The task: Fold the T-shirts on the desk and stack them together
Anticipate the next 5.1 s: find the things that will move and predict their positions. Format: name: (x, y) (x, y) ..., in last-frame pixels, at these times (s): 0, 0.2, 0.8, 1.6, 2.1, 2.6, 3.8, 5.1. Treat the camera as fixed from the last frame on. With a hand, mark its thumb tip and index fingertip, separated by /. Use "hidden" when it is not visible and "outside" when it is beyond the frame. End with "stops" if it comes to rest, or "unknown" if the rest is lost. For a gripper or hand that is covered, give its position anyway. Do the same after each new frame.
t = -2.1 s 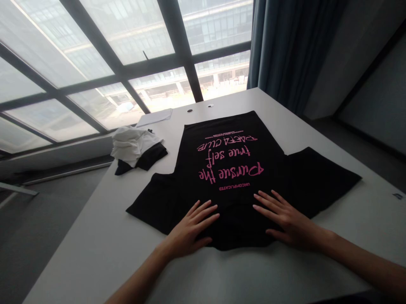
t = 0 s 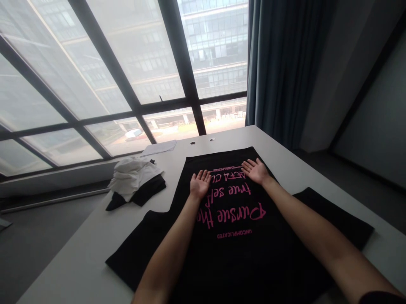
left hand: (195, 174)/(200, 169) (206, 171)/(212, 168) (208, 159)/(214, 157) (197, 156)/(202, 155) (206, 153)/(213, 151) (172, 161)/(178, 158) (170, 188)/(180, 181) (199, 259)/(201, 235)
right hand: (257, 159)/(249, 158) (242, 162)/(235, 163) (236, 153)/(228, 155) (240, 147)/(234, 149) (229, 147)/(223, 150) (265, 142)/(258, 141) (256, 169)/(248, 169) (277, 246)/(268, 222)

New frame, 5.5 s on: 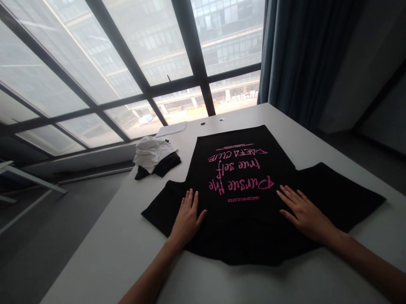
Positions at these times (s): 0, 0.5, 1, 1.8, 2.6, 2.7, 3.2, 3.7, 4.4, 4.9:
left hand: (207, 211)/(201, 193) (203, 210)/(198, 193) (205, 187)/(200, 174) (213, 197)/(214, 182) (218, 201)/(221, 186) (218, 201)/(221, 187) (230, 216)/(238, 198) (229, 210)/(233, 193) (229, 211)/(233, 194) (211, 189)/(211, 176)
right hand: (280, 211)/(274, 192) (282, 215)/(277, 194) (269, 195)/(266, 177) (269, 197)/(268, 179) (267, 196)/(266, 178) (267, 196)/(266, 176) (262, 209)/(255, 187) (262, 208)/(254, 187) (263, 209)/(256, 192) (263, 210)/(256, 193)

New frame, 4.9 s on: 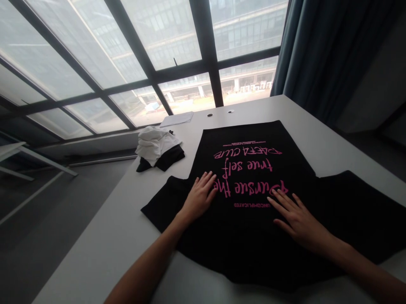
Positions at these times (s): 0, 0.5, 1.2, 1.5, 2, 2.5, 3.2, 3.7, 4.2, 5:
left hand: (216, 190)/(217, 176) (206, 187)/(201, 175) (205, 186)/(201, 174) (204, 185)/(201, 174) (205, 185)/(201, 174) (204, 185)/(200, 174) (237, 190)/(237, 172) (285, 207)/(289, 187) stops
right hand: (274, 220)/(267, 199) (275, 218)/(268, 196) (280, 207)/(276, 189) (279, 207)/(276, 190) (279, 206)/(276, 189) (278, 205)/(276, 188) (286, 195)/(284, 178) (286, 196)/(285, 180) (290, 192)/(291, 178) (294, 190)/(299, 175)

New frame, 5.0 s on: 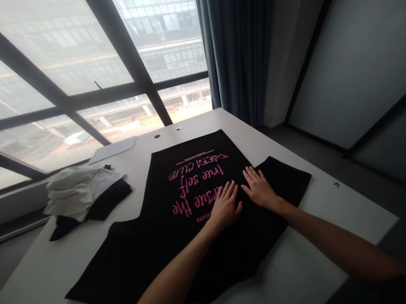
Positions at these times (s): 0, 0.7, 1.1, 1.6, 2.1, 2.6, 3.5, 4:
right hand: (243, 186)/(243, 172) (245, 182)/(246, 170) (245, 183)/(246, 171) (276, 166)/(276, 160) (291, 172)/(294, 170) (291, 166)/(296, 168) (261, 166)/(256, 167) (259, 165)/(253, 165)

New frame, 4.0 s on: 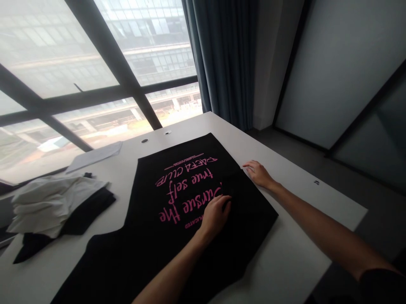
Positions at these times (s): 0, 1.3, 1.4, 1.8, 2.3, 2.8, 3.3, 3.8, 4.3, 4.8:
left hand: (229, 203)/(233, 198) (242, 184)/(246, 177) (248, 182)/(245, 171) (248, 184)/(244, 170) (272, 209)/(259, 185) (289, 233)/(280, 201) (290, 240)/(283, 205) (268, 201)/(268, 193) (245, 185)/(239, 173) (243, 186)/(236, 174)

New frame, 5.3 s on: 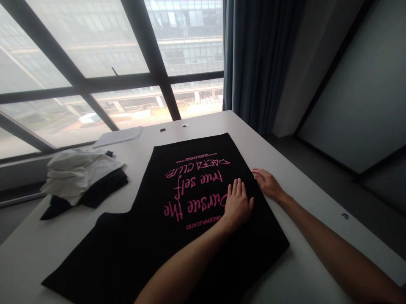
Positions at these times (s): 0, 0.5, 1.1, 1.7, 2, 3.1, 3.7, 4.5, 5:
black T-shirt with pink lettering: (197, 204) (197, 204) (197, 204) (197, 204) (197, 204) (197, 204) (197, 204) (207, 204) (205, 206)
right hand: (256, 175)/(250, 174) (261, 170)/(256, 176) (256, 175)/(252, 179) (257, 174)/(253, 179) (255, 177)/(249, 175) (255, 178)/(250, 174) (257, 178)/(251, 172) (225, 202)/(219, 191) (153, 251)/(136, 242)

